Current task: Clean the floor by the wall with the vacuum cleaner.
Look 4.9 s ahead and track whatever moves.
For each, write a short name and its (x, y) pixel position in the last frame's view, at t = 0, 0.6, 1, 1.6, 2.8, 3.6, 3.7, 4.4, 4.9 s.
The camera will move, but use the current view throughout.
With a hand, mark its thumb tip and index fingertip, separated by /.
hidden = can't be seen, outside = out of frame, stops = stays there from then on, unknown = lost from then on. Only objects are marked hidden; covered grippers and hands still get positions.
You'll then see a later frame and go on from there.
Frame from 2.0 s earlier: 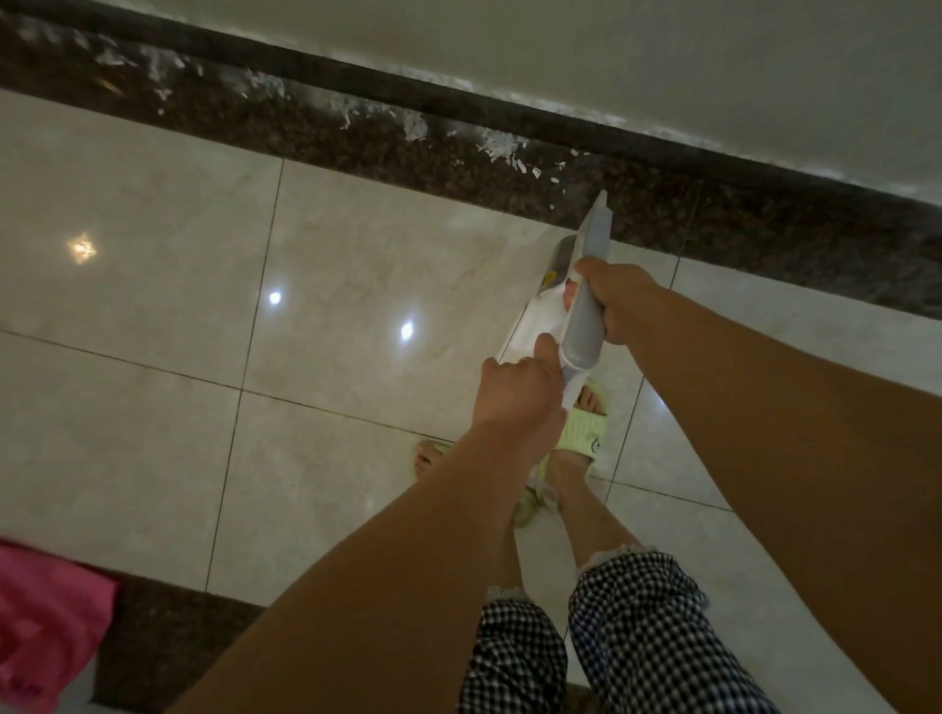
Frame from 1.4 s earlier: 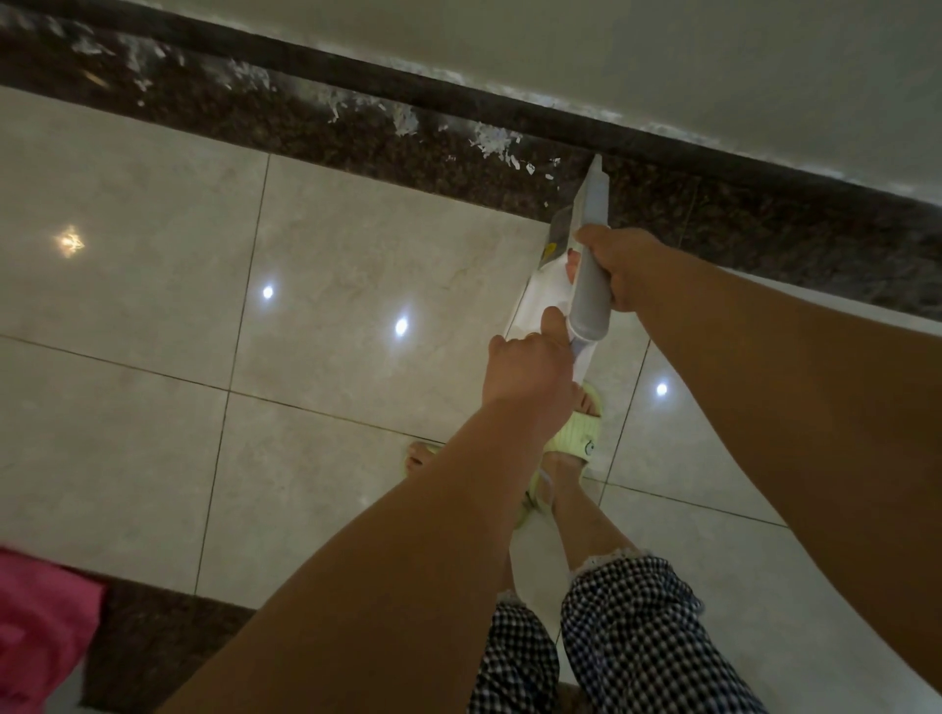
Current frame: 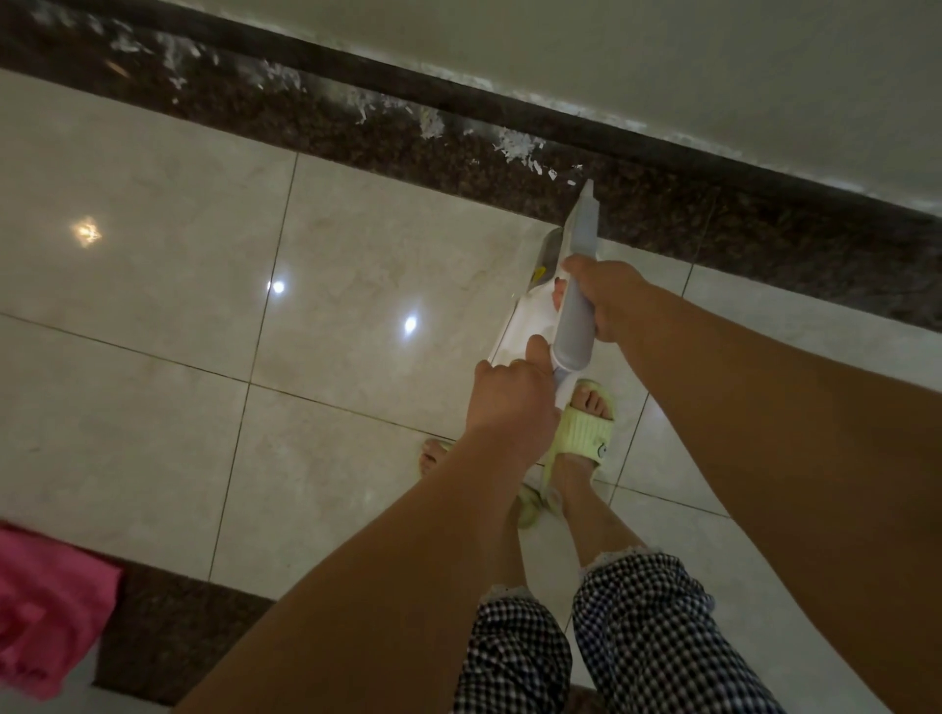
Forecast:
white and grey handheld vacuum cleaner: (556, 294) (563, 263) (544, 274) (531, 245) (478, 250) (471, 228) (468, 230) (445, 228) (432, 253)
left hand: (555, 395)/(539, 352) (567, 358)/(550, 308) (551, 375)/(532, 332) (538, 345)/(519, 299) (480, 350)/(461, 299) (473, 329)/(459, 281) (469, 330)/(455, 282) (443, 328)/(427, 283) (427, 351)/(413, 310)
right hand: (559, 259)/(566, 279) (566, 217)/(585, 237) (549, 239)/(549, 255) (537, 207)/(547, 226) (484, 214)/(496, 235) (474, 189)/(491, 214) (472, 191)/(496, 213) (449, 188)/(472, 208) (436, 211)/(453, 237)

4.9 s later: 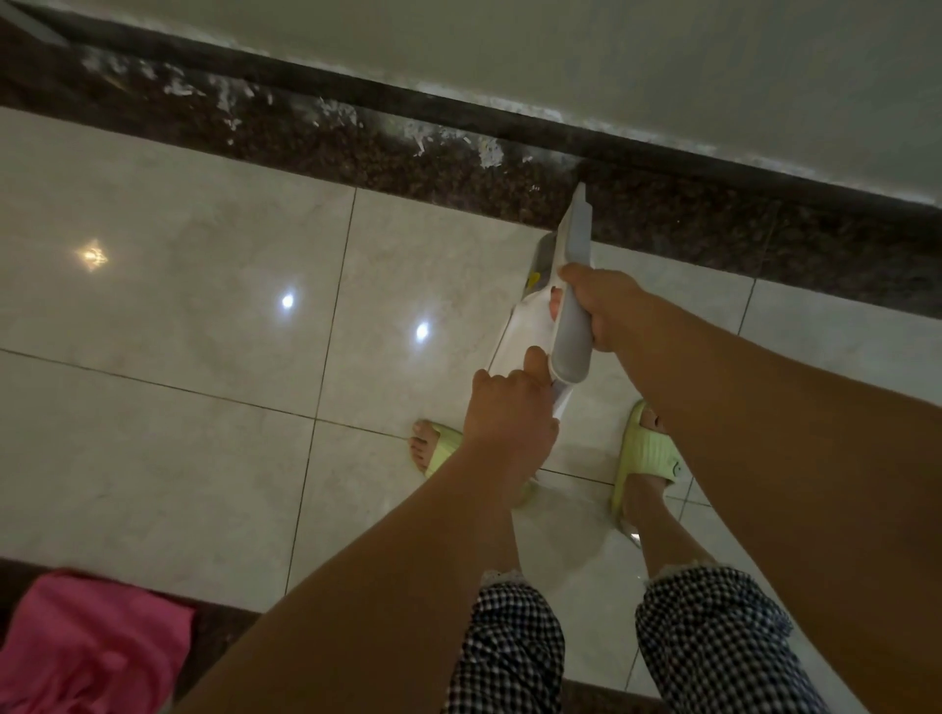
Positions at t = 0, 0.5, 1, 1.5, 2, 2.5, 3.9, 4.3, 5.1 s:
white and grey handheld vacuum cleaner: (552, 305) (634, 326) (669, 318) (553, 287) (522, 267) (484, 275) (487, 254) (478, 251) (475, 247)
left hand: (556, 404)/(541, 365) (614, 416)/(614, 377) (640, 405)/(649, 364) (553, 387)/(540, 339) (520, 361)/(505, 319) (481, 375)/(467, 335) (484, 352)/(468, 307) (485, 351)/(460, 298) (495, 345)/(468, 298)
right hand: (553, 263)/(561, 284) (644, 287)/(646, 313) (680, 282)/(680, 305) (553, 249)/(568, 269) (532, 230)/(542, 245) (485, 232)/(510, 254) (488, 216)/(514, 238) (473, 213)/(504, 234) (467, 211)/(485, 234)

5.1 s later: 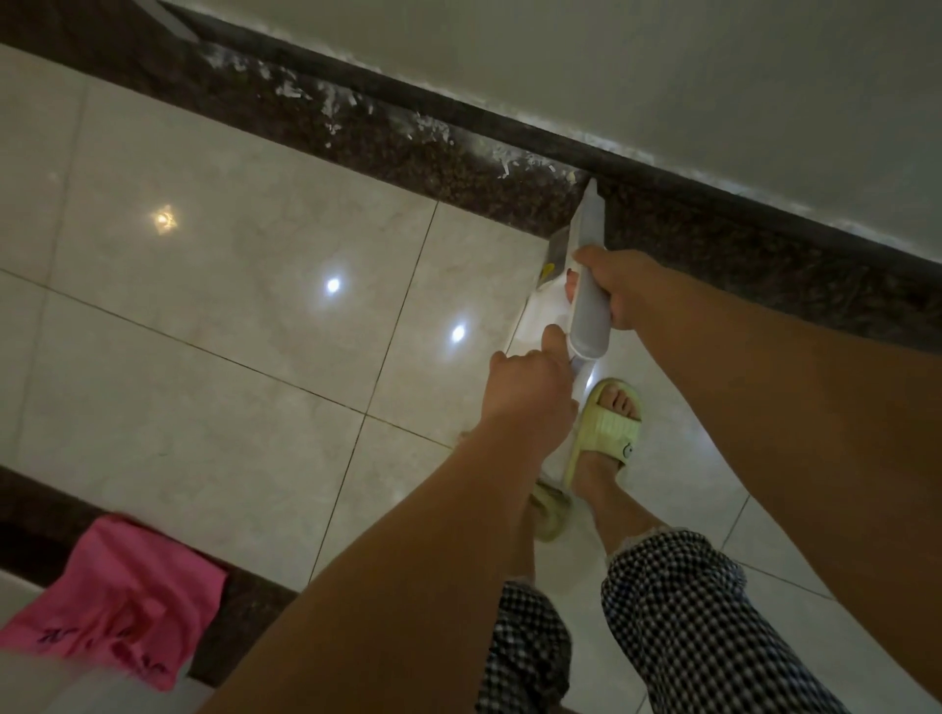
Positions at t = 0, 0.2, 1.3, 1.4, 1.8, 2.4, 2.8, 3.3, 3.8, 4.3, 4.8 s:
white and grey handheld vacuum cleaner: (567, 289) (564, 282) (490, 258) (491, 257) (464, 253) (444, 252) (438, 252) (433, 252) (424, 257) (408, 264) (408, 245)
left hand: (575, 387)/(556, 339) (574, 381)/(554, 333) (485, 355)/(472, 311) (483, 355)/(469, 312) (461, 351)/(447, 306) (437, 347)/(424, 300) (436, 351)/(419, 304) (432, 346)/(415, 303) (431, 357)/(413, 312) (419, 363)/(399, 320) (411, 340)/(394, 296)
right hand: (563, 252)/(573, 274) (571, 247)/(579, 266) (491, 222)/(504, 247) (493, 224)/(519, 247) (467, 218)/(486, 243) (446, 216)/(487, 238) (442, 219)/(477, 240) (435, 217)/(473, 237) (421, 224)/(442, 243) (405, 231)/(421, 253) (404, 208)/(447, 228)

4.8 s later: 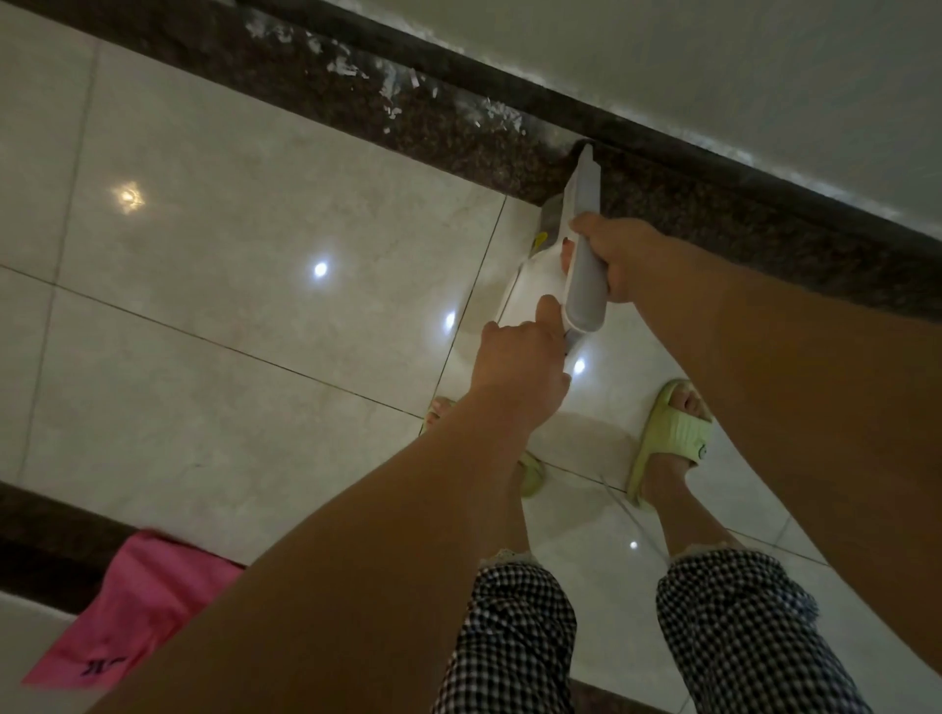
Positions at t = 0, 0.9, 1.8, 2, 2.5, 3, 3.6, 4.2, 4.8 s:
white and grey handheld vacuum cleaner: (564, 258) (548, 256) (535, 260) (535, 251) (523, 255) (494, 259) (465, 247) (463, 227) (474, 188)
left hand: (566, 361)/(550, 314) (546, 360)/(535, 316) (538, 362)/(524, 318) (530, 353)/(521, 311) (525, 358)/(511, 313) (492, 359)/(480, 318) (470, 349)/(455, 304) (465, 329)/(452, 283) (493, 299)/(470, 252)
right hand: (567, 217)/(593, 237) (549, 218)/(579, 237) (534, 221)/(555, 243) (537, 213)/(565, 235) (524, 220)/(546, 242) (495, 222)/(510, 242) (466, 211)/(502, 227) (469, 195)/(482, 219) (479, 149)/(491, 169)

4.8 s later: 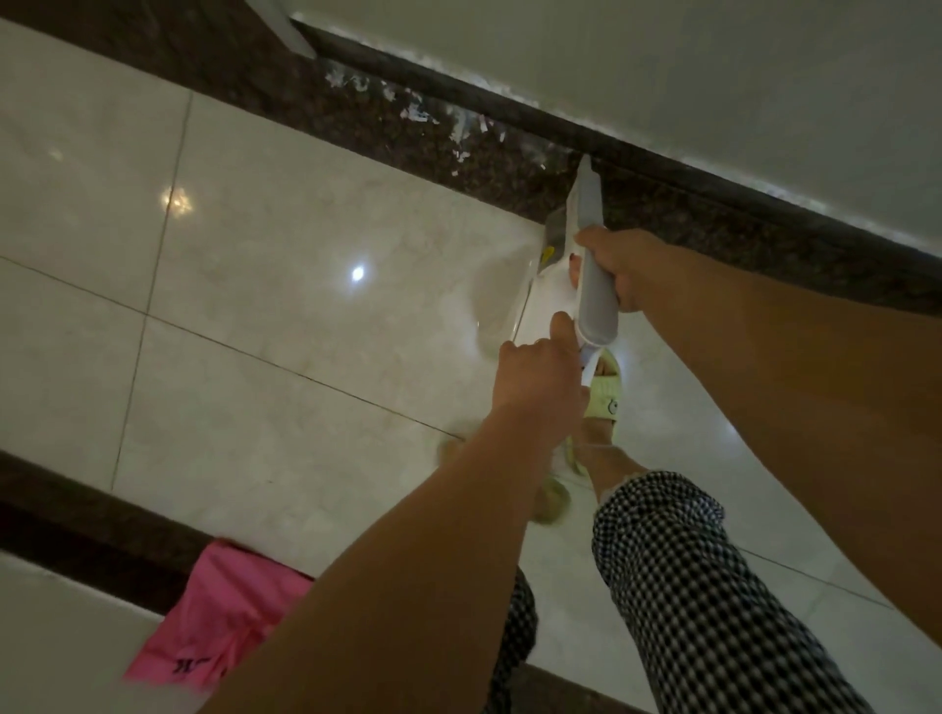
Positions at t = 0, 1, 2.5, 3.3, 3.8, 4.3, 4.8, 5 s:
white and grey handheld vacuum cleaner: (571, 271) (438, 253) (442, 243) (405, 238) (388, 233) (375, 265) (358, 277) (354, 265)
left hand: (587, 375)/(568, 331) (420, 349)/(411, 307) (430, 344)/(422, 305) (394, 335)/(386, 290) (380, 329)/(369, 282) (365, 362)/(359, 314) (346, 373)/(340, 325) (338, 357)/(332, 308)
right hand: (577, 235)/(585, 250) (448, 219)/(449, 237) (454, 210)/(462, 224) (409, 202)/(424, 222) (387, 197)/(419, 218) (382, 232)/(395, 251) (364, 243)/(382, 267) (368, 229)/(378, 252)

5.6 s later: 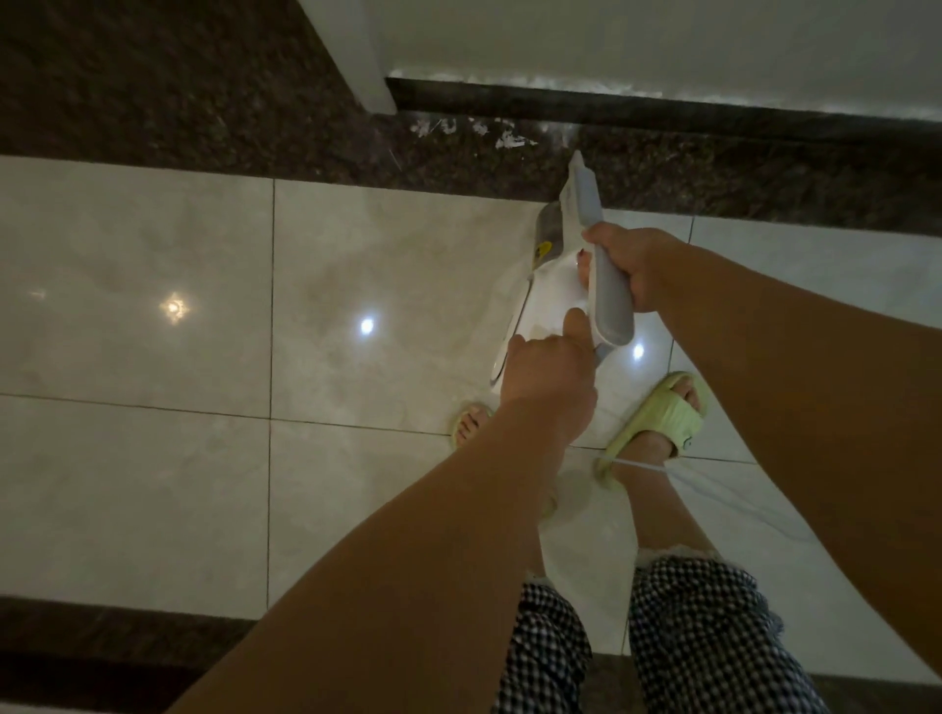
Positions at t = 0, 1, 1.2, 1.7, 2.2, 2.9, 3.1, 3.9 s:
white and grey handheld vacuum cleaner: (575, 269) (585, 232) (585, 239) (584, 234) (578, 228) (554, 246) (549, 248) (532, 246)
left hand: (585, 372)/(575, 315) (597, 338)/(587, 288) (598, 342)/(590, 294) (607, 337)/(591, 286) (602, 332)/(585, 283) (579, 349)/(563, 301) (570, 350)/(555, 304) (562, 348)/(540, 298)
right hand: (577, 231)/(581, 253) (588, 196)/(596, 217) (583, 201)/(588, 224) (582, 197)/(586, 219) (576, 194)/(579, 214) (547, 210)/(554, 230) (543, 211)/(553, 232) (525, 209)/(543, 228)

